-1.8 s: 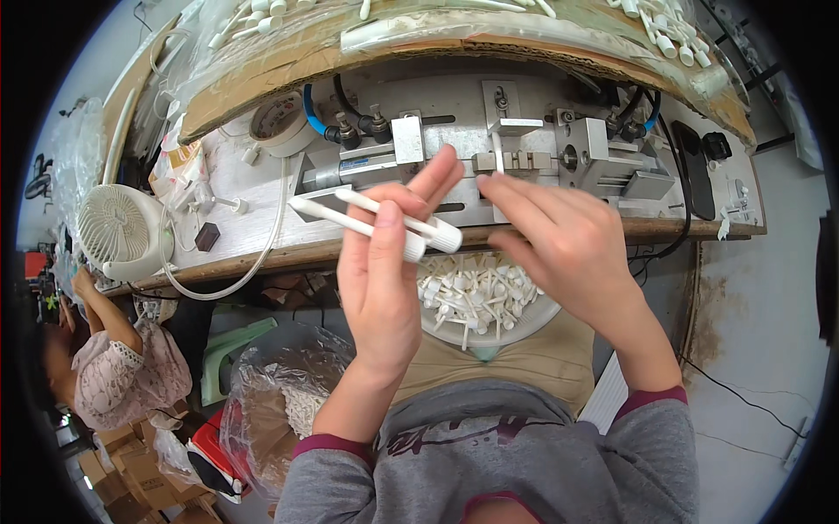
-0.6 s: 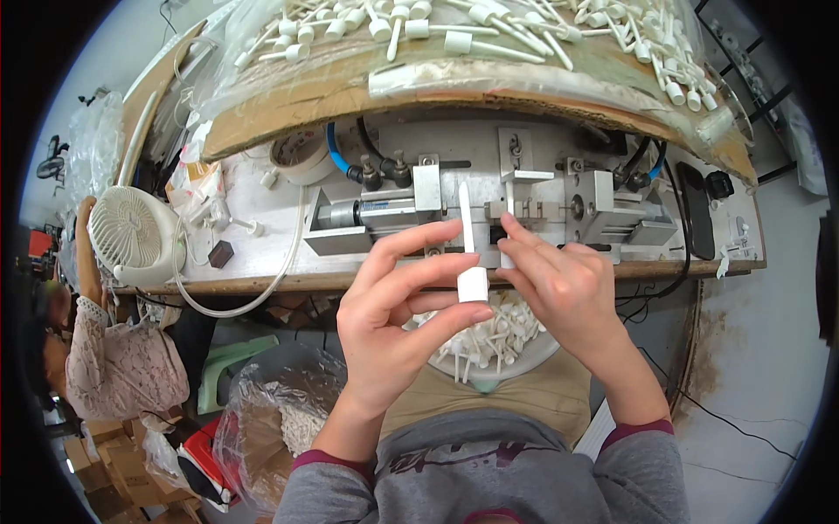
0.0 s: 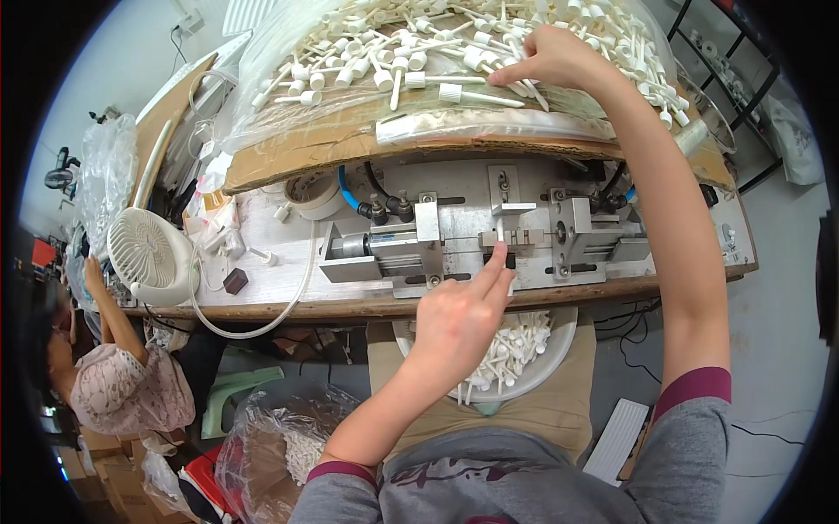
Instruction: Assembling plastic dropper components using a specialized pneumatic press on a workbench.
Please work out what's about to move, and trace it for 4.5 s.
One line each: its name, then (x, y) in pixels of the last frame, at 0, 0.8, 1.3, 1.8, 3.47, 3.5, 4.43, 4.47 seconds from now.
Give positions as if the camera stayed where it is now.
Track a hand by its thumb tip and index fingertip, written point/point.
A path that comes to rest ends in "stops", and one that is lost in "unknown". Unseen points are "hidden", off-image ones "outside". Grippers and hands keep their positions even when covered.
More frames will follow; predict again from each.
white plastic dropper: hidden (545, 297) (613, 289) (542, 315) (498, 229) (496, 227) hidden hidden
white plastic dropper: hidden hidden (583, 191) (556, 230) (617, 276) (619, 272) (504, 226) (500, 227)
white plastic dropper: (475, 97) (475, 97) (475, 97) hidden hidden hidden (471, 75) (470, 75)
left hand: (500, 301)/(501, 276) (502, 277)/(491, 218) (501, 301)/(503, 277) (540, 331)/(536, 287) (495, 298)/(497, 274) (497, 299)/(500, 273) (507, 295)/(509, 273) (506, 295)/(507, 274)
right hand: (504, 81)/(540, 68) (529, 228)/(516, 204) (573, 226)/(578, 208) (550, 290)/(544, 255) (628, 256)/(591, 255) (626, 254)/(595, 254) (479, 72)/(480, 63) (483, 74)/(483, 63)

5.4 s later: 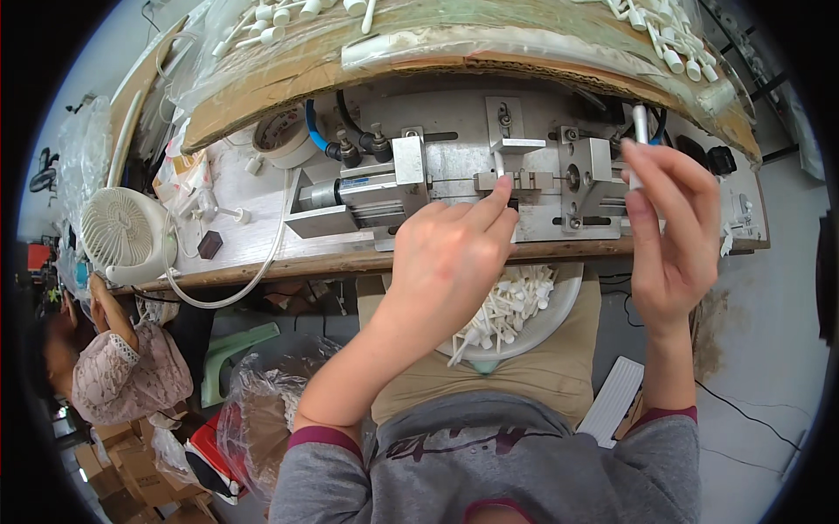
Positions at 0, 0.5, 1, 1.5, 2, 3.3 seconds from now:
white plastic dropper: (499, 168) (505, 201) hidden hidden hidden hidden
white plastic dropper: (640, 138) (546, 208) (501, 162) (495, 236) hidden hidden
white plastic dropper: (368, 16) outside outside (449, 116) (500, 212) hidden
white plastic dropper: hidden hidden hidden hidden (491, 3) (503, 194)
left hand: (501, 248)/(505, 221) (459, 41)/(435, 10) outside (447, 192)/(455, 148) (488, 274)/(493, 241) (504, 260)/(511, 228)
right hand: (625, 193)/(631, 147) (556, 258)/(557, 229) (521, 248)/(518, 232) outside (471, 18)/outside (612, 165)/(618, 132)

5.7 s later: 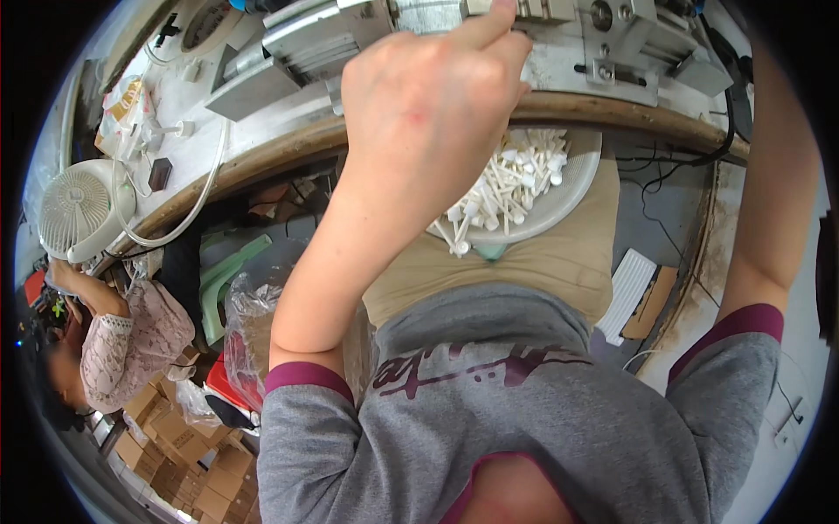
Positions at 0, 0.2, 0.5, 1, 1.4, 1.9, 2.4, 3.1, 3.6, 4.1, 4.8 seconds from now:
white perforated plastic basket: (524, 190) (524, 190) (524, 190) (524, 190) (524, 190) (524, 190) (481, 176) (483, 176) (473, 178) (477, 154) (356, 198)
heap of white plastic droppers: (511, 181) (511, 181) (511, 181) (511, 181) (511, 181) (511, 181) (511, 181) (456, 194) (451, 206) (470, 166) (350, 218)
white plastic dropper: hidden hidden (583, 33) outside (505, 35) hidden hidden hidden hidden hidden hidden
white plastic dropper: hidden hidden (623, 30) (697, 12) (542, 22) (491, 50) hidden hidden hidden hidden hidden
left hand: (512, 89)/(503, 54) (504, 91)/(500, 49) (536, 117)/(565, 31) (496, 87)/(503, 55) (516, 126)/(518, 89) (490, 200)/(487, 165) (380, 152)/(355, 136) (391, 172)/(359, 155) (386, 183)/(347, 167) (384, 150)/(373, 127) (311, 260)/(291, 239)

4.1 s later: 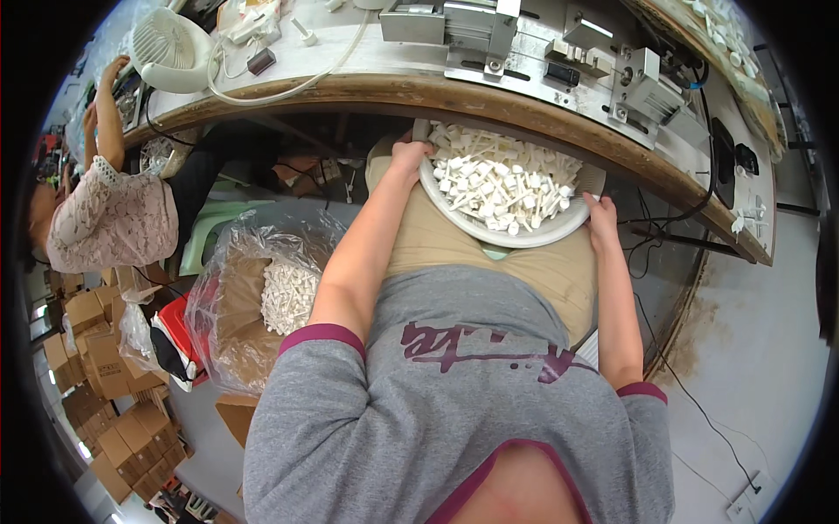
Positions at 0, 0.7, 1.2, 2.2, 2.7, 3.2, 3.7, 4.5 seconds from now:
white perforated plastic basket: (506, 181) (397, 174) (325, 218) (291, 335) (256, 324) (224, 360) (174, 382) (361, 266)
heap of white plastic droppers: (502, 181) (393, 178) (334, 214) (271, 316) (279, 312) (287, 309) stops
left hand: (432, 149)/(430, 129) (329, 214)/(318, 190) (276, 254)/(268, 230) (301, 312)/(288, 319) (230, 298)/(226, 319) (170, 326)/(172, 351) (136, 318)/(138, 339) (259, 247)/(254, 179)
right hand: (584, 192)/(584, 193) (488, 149)/(488, 141) (429, 161)/(432, 162) (283, 297)/(283, 298) (403, 219)/(404, 219) (407, 233)/(406, 229) (288, 232)/(213, 121) (391, 229)/(392, 197)

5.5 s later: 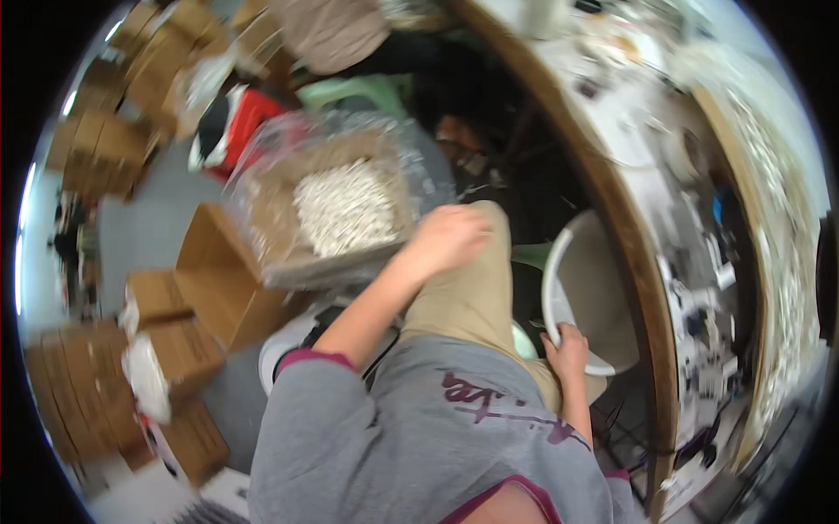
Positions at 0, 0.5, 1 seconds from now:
left hand: (484, 241)/(486, 231) (357, 263)/(347, 224) (364, 260)/(361, 262)
right hand: (546, 339)/(560, 329) (548, 354)/(558, 342) (547, 360)/(556, 345)

